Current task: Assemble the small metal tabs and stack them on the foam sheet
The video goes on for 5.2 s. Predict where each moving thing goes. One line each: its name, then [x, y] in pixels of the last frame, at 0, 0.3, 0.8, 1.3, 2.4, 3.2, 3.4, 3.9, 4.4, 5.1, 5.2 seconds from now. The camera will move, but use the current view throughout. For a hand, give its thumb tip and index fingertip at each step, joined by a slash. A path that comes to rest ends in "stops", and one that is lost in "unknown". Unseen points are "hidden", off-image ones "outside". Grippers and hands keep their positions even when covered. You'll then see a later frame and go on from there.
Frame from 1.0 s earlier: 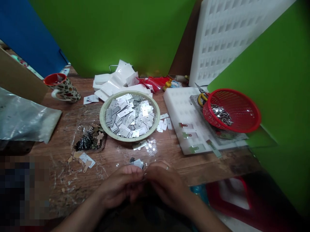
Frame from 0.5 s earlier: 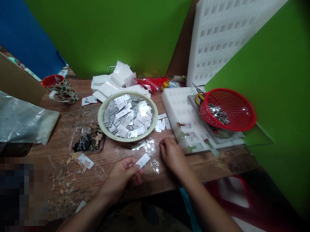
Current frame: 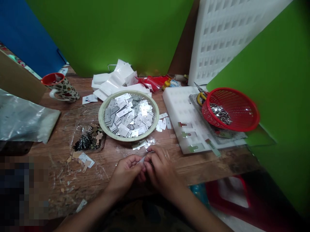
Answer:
rectangular silver metal plate: [143, 159] [145, 161] [147, 162] [146, 164] [120, 164] [134, 158] [135, 157] [146, 157] [195, 132] [193, 116] [194, 116]
small dark T-shaped metal tab: hidden hidden hidden hidden [133, 161] [136, 162] [137, 162] [149, 163] [191, 134] [191, 119] [191, 117]
left hand: [148, 161]/[146, 166] [148, 162]/[146, 168] [148, 162]/[145, 169] [146, 165]/[142, 171] [119, 163]/[120, 166] [134, 161]/[135, 161] [136, 161]/[136, 162] [151, 161]/[147, 162] [192, 135]/[189, 140] [190, 116]/[190, 118] [191, 116]/[190, 118]
right hand: [149, 162]/[146, 164] [150, 162]/[148, 160] [148, 162]/[147, 158] [147, 164]/[146, 160] [139, 165]/[136, 162] [138, 159]/[144, 165] [139, 160]/[145, 167] [154, 162]/[154, 161] [207, 146]/[204, 138] [223, 149]/[218, 142] [223, 145]/[216, 138]

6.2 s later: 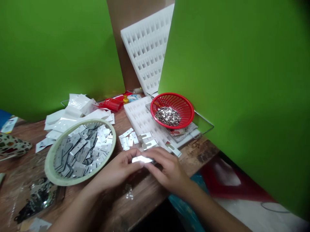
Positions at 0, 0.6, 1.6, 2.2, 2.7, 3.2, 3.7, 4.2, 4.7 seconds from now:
rectangular silver metal plate: [140, 159] [142, 135] [139, 130] [141, 129] [140, 129] [129, 124] [122, 150] [119, 154] [118, 157]
small dark T-shaped metal tab: [137, 160] hidden hidden hidden hidden [126, 125] [117, 154] [115, 159] [113, 161]
left hand: [146, 161]/[147, 162] [144, 132]/[139, 137] unknown
right hand: [148, 163]/[141, 154] [151, 142]/[144, 133] [145, 131]/[140, 133] [148, 132]/[140, 132] [148, 131]/[140, 130] [146, 127]/[141, 118] [126, 144]/[123, 142] [115, 160]/[117, 146] [117, 163]/[113, 153]

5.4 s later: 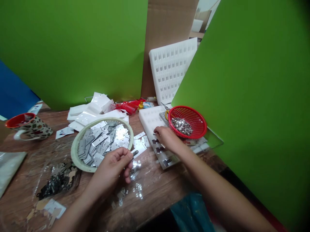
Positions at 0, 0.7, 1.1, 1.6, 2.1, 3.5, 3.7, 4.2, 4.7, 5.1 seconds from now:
rectangular silver metal plate: [138, 151] [132, 181] [128, 185] [125, 180] [127, 177] [147, 183] [144, 182] [143, 185] stops
small dark T-shaped metal tab: [134, 154] hidden hidden [121, 181] [123, 179] [142, 185] [140, 185] [140, 187] stops
left hand: [135, 152]/[131, 161] [119, 189]/[126, 188] [118, 189]/[124, 192] [119, 181]/[121, 186] [122, 177]/[122, 184] [144, 188]/[139, 196] [145, 184]/[140, 194] [143, 189]/[142, 192] [141, 188]/[139, 193] [140, 187]/[140, 190]
right hand: [157, 133]/[155, 132] [132, 173]/[133, 173] [128, 182]/[126, 185] [126, 183]/[126, 180] [123, 178]/[126, 180] [144, 186]/[143, 187] [146, 181]/[145, 175] [145, 179]/[145, 175] [144, 181]/[143, 177] [145, 179]/[142, 175]

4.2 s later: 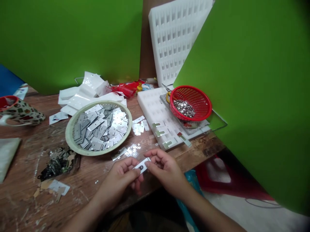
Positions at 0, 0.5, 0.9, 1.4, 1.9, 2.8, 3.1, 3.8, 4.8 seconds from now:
rectangular silver metal plate: [142, 166] [142, 166] [140, 166] [140, 166] [138, 160] [135, 160] [135, 162] [133, 171] [132, 167]
small dark T-shaped metal tab: [140, 168] [139, 169] [138, 168] [137, 169] [137, 167] [138, 165] [138, 167] [128, 172] [139, 168]
left hand: [143, 170]/[142, 173] [141, 169]/[139, 174] [140, 169]/[140, 171] [141, 168]/[138, 171] [138, 165]/[136, 170] [139, 165]/[138, 165] [139, 167]/[139, 166] [130, 173]/[136, 170] [137, 166]/[133, 168]
right hand: [145, 162]/[145, 157] [144, 163]/[143, 159] [145, 161]/[142, 157] [145, 162]/[142, 157] [144, 169]/[139, 165] [140, 166]/[141, 169] [140, 165]/[144, 171] [146, 175]/[139, 171] [140, 176]/[140, 162]

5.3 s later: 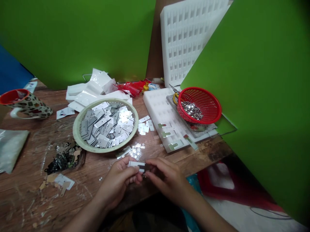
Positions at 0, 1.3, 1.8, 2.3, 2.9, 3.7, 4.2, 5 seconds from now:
left hand: [141, 166]/[139, 167] [142, 166]/[140, 171] [136, 157]/[142, 167] [139, 161]/[142, 167] [141, 161]/[143, 167] [143, 167]/[142, 170] [141, 168]/[141, 169] [142, 166]/[144, 171]
right hand: [149, 174]/[144, 163] [152, 175]/[145, 166] [153, 174]/[148, 164] [153, 173]/[149, 164] [153, 173]/[148, 164] [151, 174]/[146, 165] [149, 171]/[145, 163] [145, 168]/[149, 176]

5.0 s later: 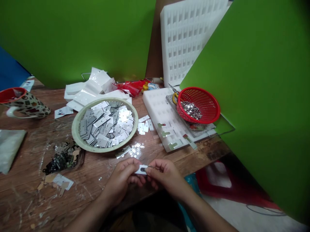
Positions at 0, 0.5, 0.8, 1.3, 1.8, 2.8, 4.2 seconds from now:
right hand: [145, 168]/[149, 175] [144, 167]/[149, 174] [144, 166]/[149, 174] [146, 165]/[151, 172] [147, 165]/[151, 171] [147, 172]/[139, 164] [143, 176]/[148, 175]

